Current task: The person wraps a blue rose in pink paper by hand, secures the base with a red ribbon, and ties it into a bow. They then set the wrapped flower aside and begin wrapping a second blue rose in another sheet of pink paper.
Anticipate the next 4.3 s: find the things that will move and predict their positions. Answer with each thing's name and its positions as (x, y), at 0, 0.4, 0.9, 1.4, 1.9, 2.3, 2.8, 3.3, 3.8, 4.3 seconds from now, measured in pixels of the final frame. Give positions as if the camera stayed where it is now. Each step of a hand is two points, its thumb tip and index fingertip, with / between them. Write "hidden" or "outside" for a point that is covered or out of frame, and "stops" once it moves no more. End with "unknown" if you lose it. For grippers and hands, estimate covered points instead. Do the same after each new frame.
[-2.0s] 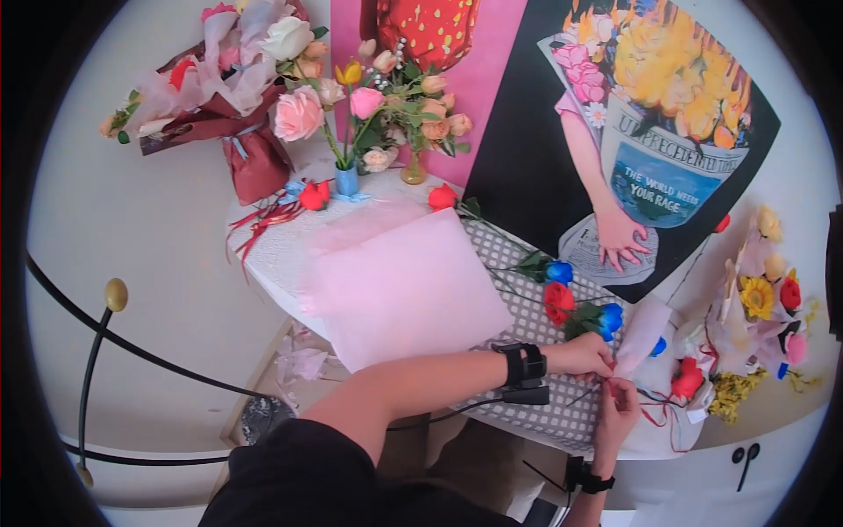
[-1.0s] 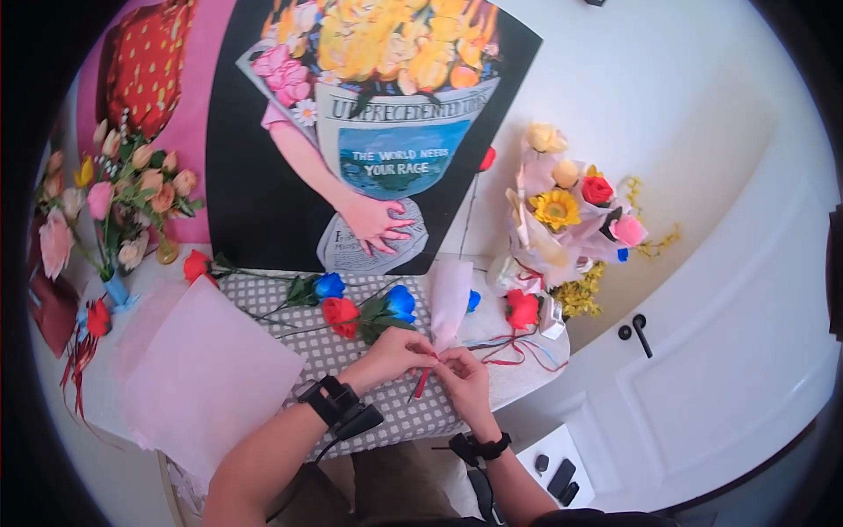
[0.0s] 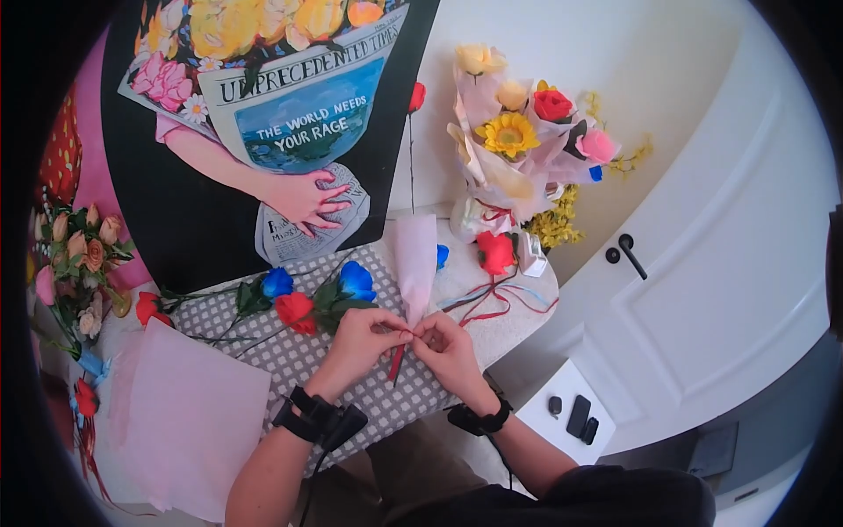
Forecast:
blue rose wrapped in pink paper: (416, 270) (428, 272) (422, 270) (426, 271) (426, 272) (425, 270) (423, 272) (426, 273) (427, 273) (435, 271)
red ribbon: (403, 343) (406, 338) (408, 333) (407, 332) (403, 333) (409, 334) (413, 328) (407, 332) (408, 333) (421, 337)
left hand: (408, 336)/(407, 331) (412, 331)/(413, 328) (407, 326)/(409, 323) (406, 325)/(406, 322) (404, 326)/(406, 321) (406, 324)/(408, 323) (406, 324)/(406, 325) (403, 319)/(406, 322) (409, 326)/(410, 328) (420, 334)/(422, 333)

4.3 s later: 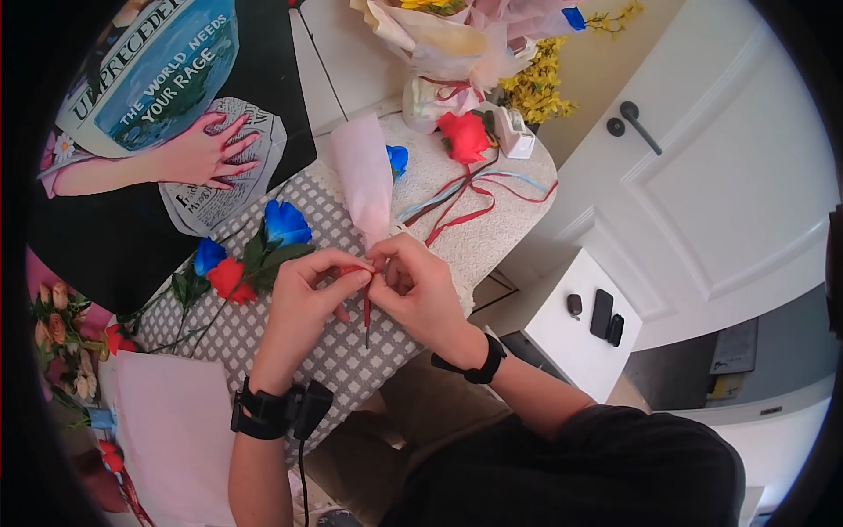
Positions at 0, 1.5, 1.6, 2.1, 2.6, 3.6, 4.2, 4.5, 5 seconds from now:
blue rose wrapped in pink paper: (366, 182) (363, 182) (365, 184) (355, 187) (363, 182) (369, 184) (434, 248) (423, 263) (405, 270)
red ribbon: (369, 275) (362, 275) (361, 272) (354, 271) (350, 265) (368, 281) (384, 353) (396, 380) (382, 379)
left hand: (363, 274)/(368, 269) (355, 267)/(360, 263) (353, 266)/(358, 263) (337, 254)/(344, 251) (324, 247)/(335, 247) (355, 275)/(353, 242) (384, 339)/(403, 300) (398, 340)/(410, 326) (395, 321)/(400, 324)
right hand: (373, 282)/(375, 267) (371, 275)/(368, 271) (372, 275)/(371, 272) (380, 269)/(378, 271) (382, 266)/(380, 271) (387, 265)/(384, 244) (487, 206)/(438, 196) (454, 209)/(418, 204) (432, 219)/(449, 184)

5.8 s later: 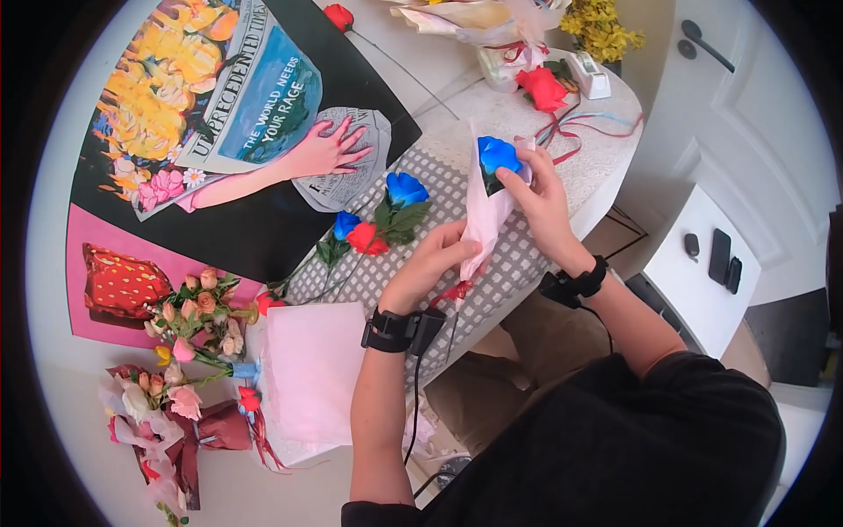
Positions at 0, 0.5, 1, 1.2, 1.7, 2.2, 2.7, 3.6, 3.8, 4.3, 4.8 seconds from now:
blue rose wrapped in pink paper: (486, 208) (463, 168) (423, 151) (420, 145) (343, 100) (82, 231) (73, 265) (74, 319) (76, 417) (88, 430) (119, 430)
red ribbon: (457, 291) (457, 259) (454, 235) (454, 235) (410, 209) (143, 300) (124, 334) (165, 394) (128, 424) hidden hidden
pink paper sheet: (315, 370) (315, 370) (315, 370) (315, 370) (315, 370) (315, 370) (315, 370) (336, 362) (340, 361) (342, 352) (342, 352)
left hand: (481, 242)/(488, 245) (462, 215)/(469, 207) (449, 205)/(444, 186) (447, 206)/(440, 185) (399, 186)/(380, 161) (91, 305)/(79, 264) (67, 361)/(70, 306) (116, 397)/(112, 364) (101, 436)/(98, 425) (106, 429)/(104, 435) (138, 428)/(128, 435)
right hand: (502, 175)/(509, 153) (515, 161)/(536, 129) (472, 216)/(469, 218) (466, 235)/(464, 232) (470, 236)/(463, 230) (471, 231)/(466, 231) (467, 247)/(461, 244) unknown

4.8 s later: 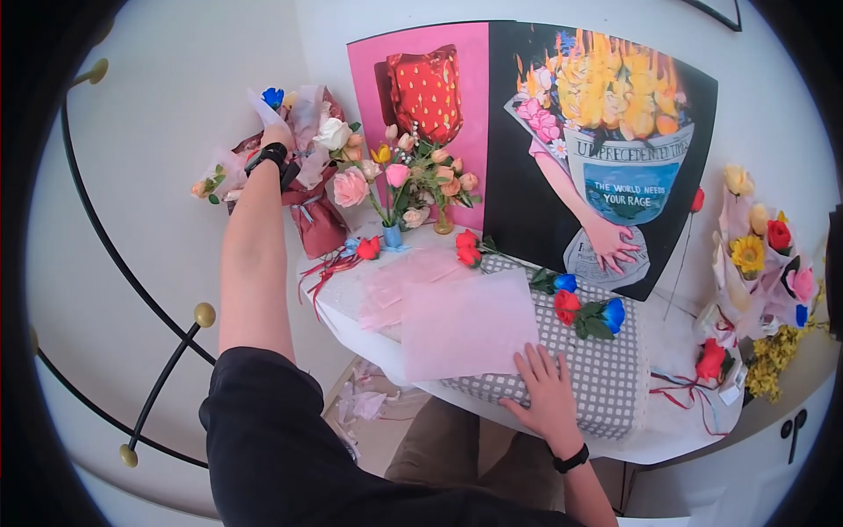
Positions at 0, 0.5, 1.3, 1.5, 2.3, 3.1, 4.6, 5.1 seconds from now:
blue rose wrapped in pink paper: (273, 112) (284, 103) hidden hidden hidden (289, 105) stops
left hand: (284, 135)/(270, 124) (291, 119)/(275, 112) (491, 312)/(490, 306) (499, 320)/(497, 314) (504, 325)/(507, 321) (514, 320)/(523, 309) (502, 338)/(512, 316) (501, 340)/(514, 317)

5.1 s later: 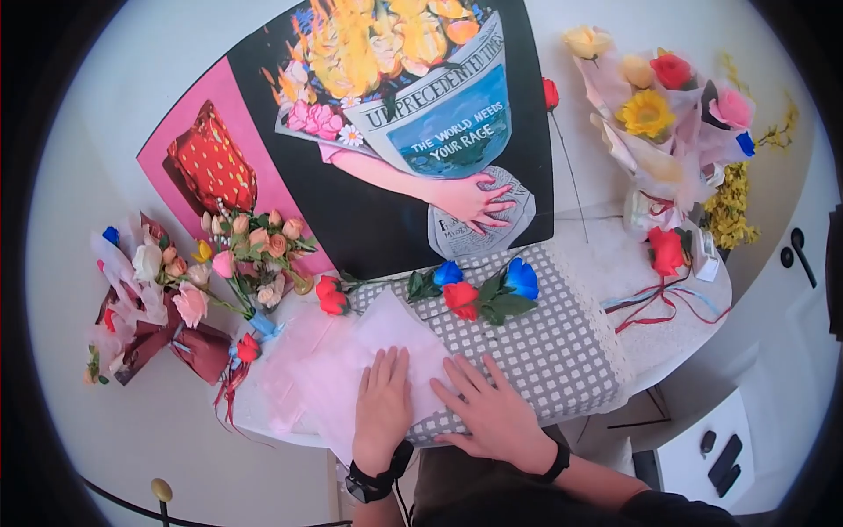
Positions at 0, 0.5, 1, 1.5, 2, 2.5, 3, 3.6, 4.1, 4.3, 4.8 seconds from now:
left hand: (405, 383)/(403, 351) (401, 382)/(398, 351) (399, 382)/(395, 352) (398, 384)/(392, 356) (395, 388)/(396, 354) (386, 448)/(395, 424) (436, 464)/(435, 456) (412, 467)/(397, 479) (356, 486)/(353, 499) (378, 456)/(372, 425) (407, 444)/(379, 402)

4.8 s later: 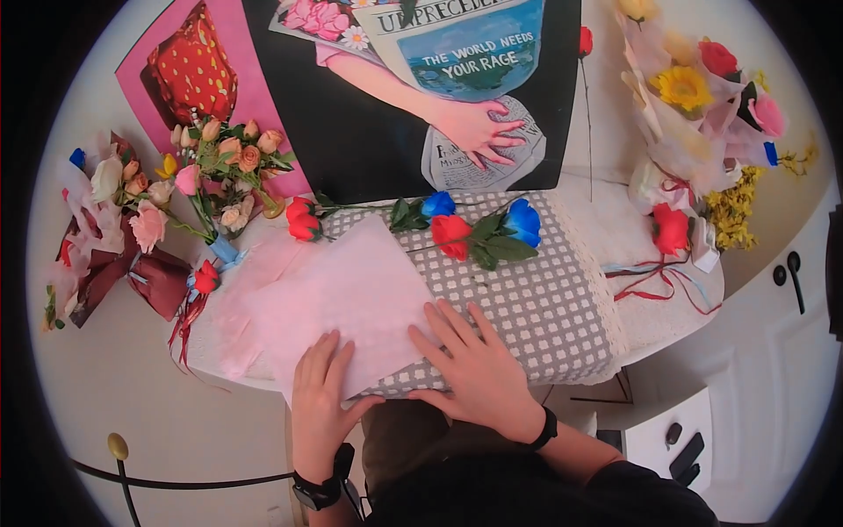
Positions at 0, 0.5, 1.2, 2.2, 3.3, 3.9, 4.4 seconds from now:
pink paper sheet: (342, 306) (347, 307) (261, 240) (232, 269) (247, 260) (254, 237) (260, 160)
stack of pink paper sheets: (257, 290) (257, 290) (263, 318) (274, 296) (283, 305) stops
blue rose with leafy stem: (514, 227) (514, 227) (514, 227) (519, 211) (483, 214) (482, 212) (471, 199)
left hand: (376, 399)/(347, 347) (328, 391)/(338, 352) (195, 329)/(187, 307) (239, 310)/(240, 297) (228, 276)/(227, 277) (227, 258)/(224, 258) (211, 199)/(223, 183)
right hand: (416, 392)/(419, 329) (410, 393)/(416, 313) (483, 357)/(471, 314) (462, 273)/(470, 252) (473, 237)/(473, 216) (475, 243)/(473, 222) (469, 217)/(473, 209)

